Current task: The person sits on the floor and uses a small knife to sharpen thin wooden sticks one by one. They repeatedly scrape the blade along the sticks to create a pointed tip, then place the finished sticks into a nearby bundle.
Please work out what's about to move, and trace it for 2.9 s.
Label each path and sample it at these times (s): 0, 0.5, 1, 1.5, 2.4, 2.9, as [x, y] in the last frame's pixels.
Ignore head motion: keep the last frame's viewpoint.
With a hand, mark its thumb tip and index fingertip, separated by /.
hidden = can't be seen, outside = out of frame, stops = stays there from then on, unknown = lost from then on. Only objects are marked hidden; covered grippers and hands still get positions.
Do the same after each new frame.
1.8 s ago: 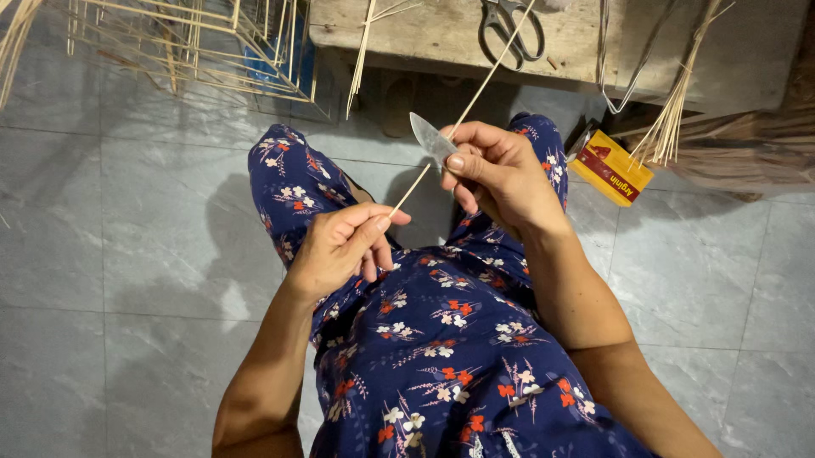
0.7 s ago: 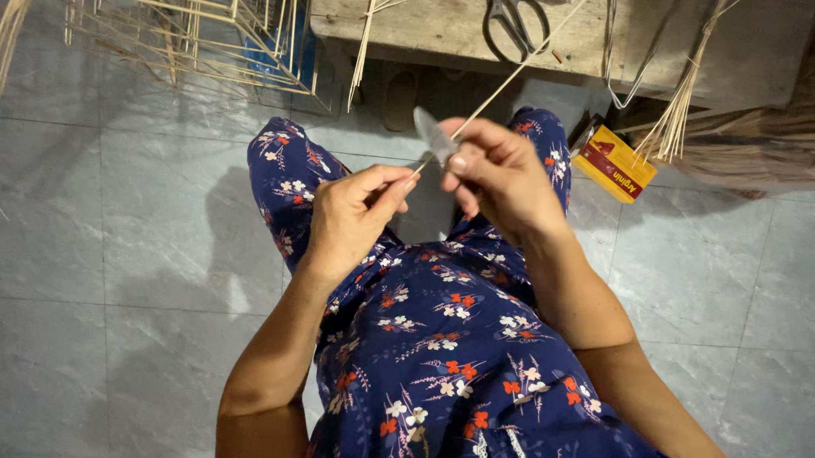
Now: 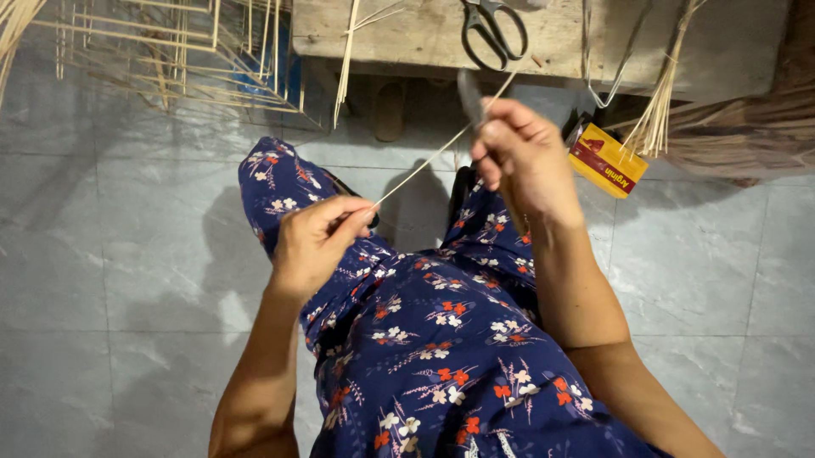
small knife with yellowish handle: [484, 131] [521, 134] [502, 158] [506, 167] stops
thin bamboo stick: [456, 137] [419, 153] [503, 37] outside outside outside
left hand: [367, 213]/[371, 203] [334, 223]/[339, 210] [399, 111]/[402, 101] [409, 46]/[407, 39] [351, 17]/[346, 12] [363, 41]/[361, 32]
right hand: [489, 122]/[479, 106] [524, 108]/[510, 82] [499, 134]/[486, 117] [504, 140]/[483, 126] [501, 139]/[478, 124] [497, 139]/[474, 124]

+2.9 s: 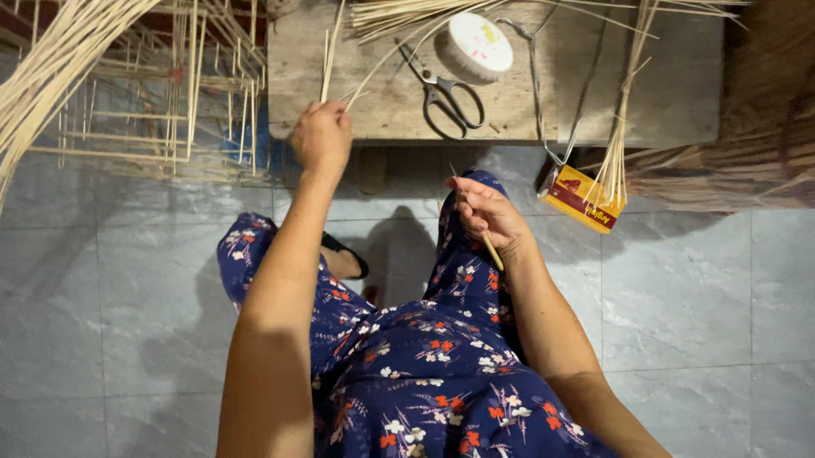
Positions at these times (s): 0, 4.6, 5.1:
small knife with yellowish handle: [475, 218] [449, 220] [452, 220]
thin bamboo stick: [395, 51] [362, 87] [362, 87]
right hand: [469, 195]/[448, 182] [439, 197]/[420, 186] [439, 198]/[421, 185]

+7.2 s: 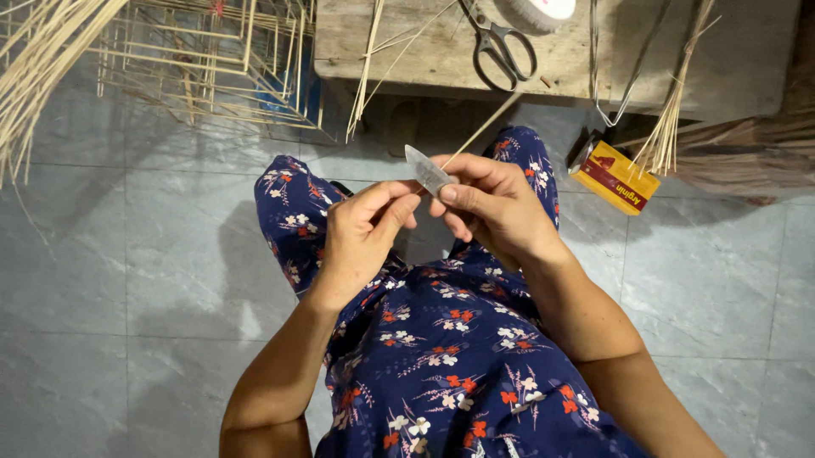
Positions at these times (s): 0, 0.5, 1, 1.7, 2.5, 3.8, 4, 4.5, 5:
small knife with yellowish handle: [450, 191] [476, 170] [541, 151] [609, 136] [432, 189] [435, 200] [436, 195] [490, 152] [579, 113]
thin bamboo stick: [478, 132] [493, 129] [488, 154] [424, 164] [451, 121] [466, 124] [462, 129] [441, 165] [453, 166]
left hand: [412, 203]/[419, 189] [382, 233]/[392, 218] [361, 250]/[369, 233] [325, 244]/[332, 232] [384, 204]/[386, 191] [399, 193]/[398, 185] [400, 196]/[407, 200] [384, 222]/[396, 229] [359, 239]/[372, 246]
right hand: [447, 189]/[429, 170] [479, 168]/[462, 148] [541, 139]/[527, 121] [614, 98]/[609, 73] [430, 188]/[413, 164] [439, 201]/[421, 166] [431, 193]/[416, 172] [490, 146]/[478, 122] [583, 90]/[581, 62]

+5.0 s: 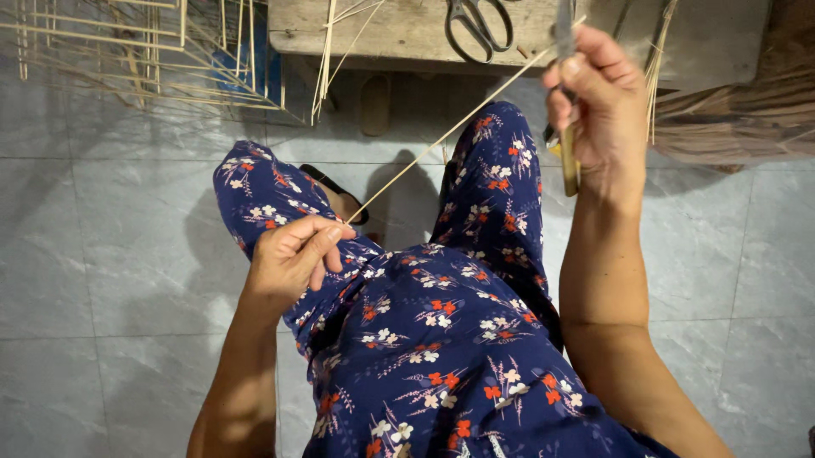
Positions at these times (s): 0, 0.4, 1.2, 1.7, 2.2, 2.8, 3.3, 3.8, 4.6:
small knife with yellowish handle: [565, 87] [437, 166] [428, 155] [529, 91] [454, 140] [455, 137] [416, 177] [473, 123] [497, 118]
thin bamboo stick: [433, 146] [428, 125] [424, 122] [429, 138] [422, 139] [419, 142] [427, 128] [423, 141] [419, 166]
left hand: [335, 228]/[350, 235] [378, 181]/[387, 174] [372, 191]/[376, 181] [371, 198]/[376, 188] [370, 190]/[376, 182] [371, 194]/[374, 184] [379, 182]/[383, 173] [375, 191]/[379, 180] [396, 185]/[412, 188]
right hand: [570, 61]/[568, 30] [451, 164]/[435, 127] [428, 155]/[413, 130] [523, 68]/[516, 44] [446, 141]/[432, 113] [455, 133]/[444, 110] [422, 175]/[407, 140] [474, 114]/[462, 92] [498, 104]/[487, 80]

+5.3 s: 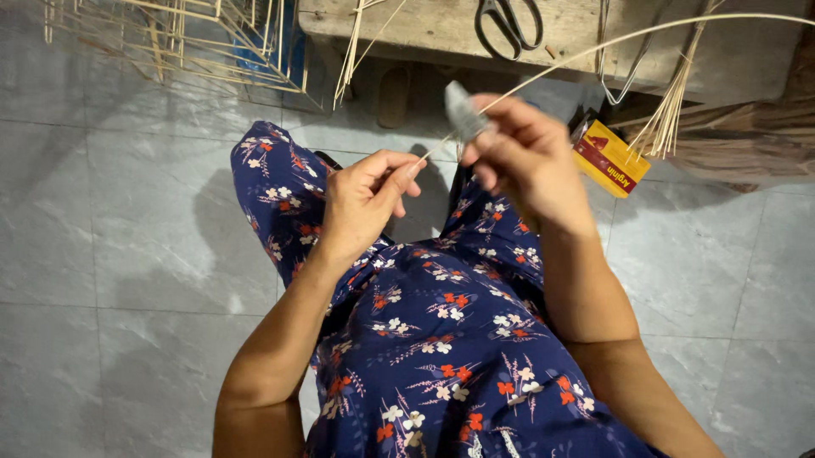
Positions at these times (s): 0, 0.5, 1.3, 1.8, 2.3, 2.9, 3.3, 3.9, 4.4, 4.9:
small knife with yellowish handle: [483, 137] [504, 126] [441, 170] [522, 106] [483, 129] [527, 106] [465, 140] [515, 110] [471, 127] [455, 141]
thin bamboo stick: [535, 78] [517, 85] [496, 90] [483, 105] [490, 89] [487, 99] [494, 87] [487, 98] [494, 77] [498, 70]
left hand: [414, 167]/[421, 165] [416, 171]/[421, 163] [412, 168]/[415, 163] [410, 170]/[413, 162] [404, 166]/[410, 156] [406, 172]/[410, 162] [406, 166]/[411, 153] [399, 173]/[402, 169] [396, 173]/[397, 174] [388, 182]/[391, 173]
right hand: [477, 139]/[465, 108] [503, 119]/[494, 96] [444, 164]/[431, 140] [511, 97]/[505, 69] [476, 129]/[466, 100] [519, 88]/[510, 63] [459, 139]/[447, 113] [508, 99]/[502, 73] [468, 126]/[458, 106] [456, 135]/[446, 112]

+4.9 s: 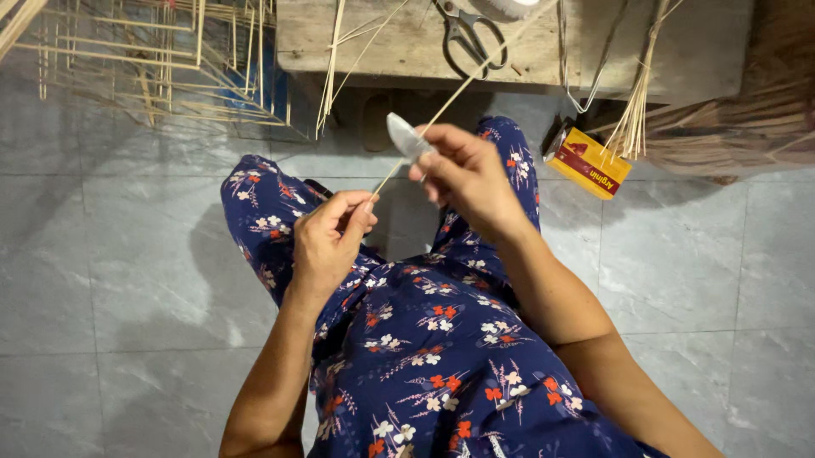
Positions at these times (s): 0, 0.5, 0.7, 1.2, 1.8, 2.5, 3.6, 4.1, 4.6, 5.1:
small knife with yellowish handle: [428, 159] [473, 129] [521, 109] [427, 175] [496, 132] [465, 170] stops
thin bamboo stick: [458, 92] [476, 93] [470, 97] [430, 134] [414, 110] outside [335, 11] stops
left hand: [367, 203]/[370, 194] [360, 206]/[366, 198] [369, 205]/[380, 199] [380, 208]/[391, 206] [356, 197]/[366, 191] [346, 99]/[345, 100] [114, 7]/outside outside outside [170, 37]/[176, 22]
right hand: [428, 153]/[417, 133] [471, 122]/[463, 98] [505, 98]/[502, 63] [424, 171]/[410, 154] [488, 124]/[484, 81] [454, 151]/[438, 136] [448, 157]/[435, 135] [446, 155]/[432, 135] [449, 156]/[435, 137] [451, 156]/[439, 145]

